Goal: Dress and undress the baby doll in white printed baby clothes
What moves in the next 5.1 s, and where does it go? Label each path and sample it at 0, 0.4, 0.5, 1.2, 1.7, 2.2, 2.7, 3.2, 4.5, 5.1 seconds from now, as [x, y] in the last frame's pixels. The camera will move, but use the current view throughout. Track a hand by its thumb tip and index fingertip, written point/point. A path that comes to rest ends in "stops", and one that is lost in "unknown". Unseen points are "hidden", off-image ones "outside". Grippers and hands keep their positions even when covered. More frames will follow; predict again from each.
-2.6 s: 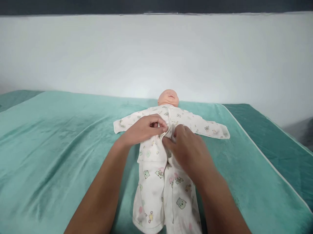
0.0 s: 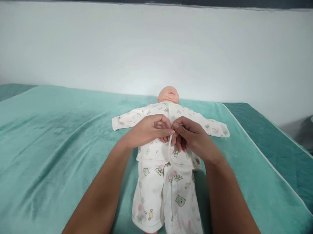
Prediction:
left hand: [175, 131]/[170, 130] [173, 132]/[168, 128] [172, 133]/[167, 127] [170, 139]/[172, 134] [166, 126]/[163, 136] [134, 122]/[135, 112] [116, 125]/[114, 115] [111, 115]/[108, 108] [136, 218]/[143, 210] outside
right hand: [173, 121]/[176, 131] [172, 123]/[173, 132] [172, 123]/[173, 131] [180, 119]/[180, 124] [194, 113]/[194, 118] [189, 124]/[185, 116] [222, 129]/[222, 127] [230, 129]/[229, 125] [190, 233]/[188, 230] outside

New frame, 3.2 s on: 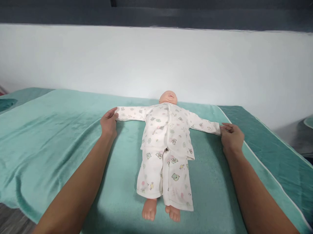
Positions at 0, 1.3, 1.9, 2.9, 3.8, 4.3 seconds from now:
white printed baby pants: [165, 175] [163, 171] [163, 174] [164, 171] [162, 174] [165, 168]
left hand: [119, 114]/[117, 108] [141, 192]/[146, 186] [141, 206]/[146, 206] [162, 203]/[171, 197] [139, 135]/[142, 133] [154, 130]/[153, 121]
right hand: [221, 127]/[221, 123] [183, 203]/[181, 199] [159, 207]/[155, 202] [184, 206]/[182, 204] [197, 142]/[196, 143] unknown

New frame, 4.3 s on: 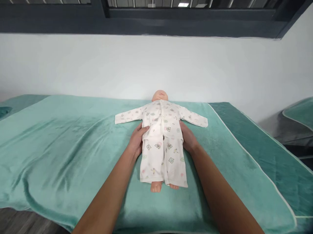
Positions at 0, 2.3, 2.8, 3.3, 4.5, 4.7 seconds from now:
white printed baby shirt: [161, 119] [160, 123] [160, 123] [160, 123] [161, 109] [161, 110]
crumpled white garment with teal prints: hidden [145, 175] hidden hidden [225, 143] [225, 143]
left hand: [151, 127]/[150, 119] [142, 183]/[136, 157] [138, 173]/[139, 154] [129, 145]/[130, 141] [158, 105]/[165, 103] [157, 105]/[164, 103]

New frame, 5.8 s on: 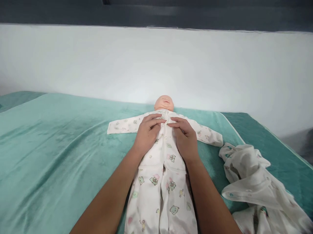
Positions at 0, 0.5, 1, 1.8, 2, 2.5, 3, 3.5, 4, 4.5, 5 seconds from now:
left hand: [158, 124]/[167, 122] [158, 122]/[167, 120] [158, 123]/[165, 122] [158, 123]/[167, 122] [158, 124]/[168, 122] [158, 125]/[170, 126] [156, 126]/[167, 129] [164, 137]/[165, 141] [168, 139]/[165, 141] [166, 137]/[166, 140] [166, 139]/[168, 135]
right hand: [176, 127]/[168, 125] [176, 126]/[167, 123] [175, 128]/[166, 123] [173, 127]/[164, 125] [173, 127]/[167, 124] [172, 127]/[167, 124] [173, 127]/[170, 126] [170, 125]/[172, 140] [169, 126]/[172, 140] [168, 128]/[171, 142] [165, 129]/[168, 126]

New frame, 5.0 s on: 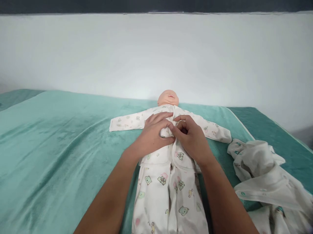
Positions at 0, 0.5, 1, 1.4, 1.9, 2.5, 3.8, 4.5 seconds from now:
baby doll: [169, 146] [169, 146] [169, 146] [169, 146] [169, 146] [169, 146] [171, 147] [177, 148]
white printed baby shirt: [171, 135] [175, 133] [163, 130] [138, 132] [140, 134] [138, 136] [138, 135] [143, 137]
left hand: [172, 136]/[174, 132] [166, 125]/[165, 124] [144, 118]/[143, 116] [117, 127]/[122, 119] [127, 121]/[136, 110] [144, 114]/[148, 110] [132, 114]/[134, 111] [133, 117]/[136, 108]

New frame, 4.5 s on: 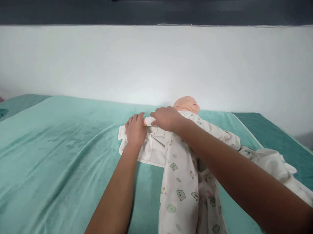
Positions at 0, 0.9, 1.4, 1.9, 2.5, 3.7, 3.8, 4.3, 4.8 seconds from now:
baby doll: [188, 157] [178, 155] [177, 155] [175, 154] [162, 151] [170, 153] stops
white printed baby shirt: [152, 146] [206, 145] [209, 144] [209, 145] [201, 144] [219, 147] stops
white printed baby pants: [191, 181] [191, 181] [191, 181] [191, 181] [191, 181] [177, 177] [177, 177] [178, 181] [178, 183]
left hand: [141, 125]/[144, 115] [145, 129]/[152, 115] [199, 130]/[196, 131] [199, 129]/[200, 128] [184, 117]/[188, 114] [168, 122]/[163, 117] [168, 123]/[164, 119] [170, 124]/[168, 126] [170, 125]/[166, 126]
right hand: [153, 122]/[155, 120] [207, 130]/[200, 119] [206, 125]/[203, 122] [212, 127]/[205, 125] [214, 126]/[215, 121] [187, 125]/[183, 120] [186, 126]/[182, 120] [179, 131]/[181, 124] [178, 131]/[186, 133]

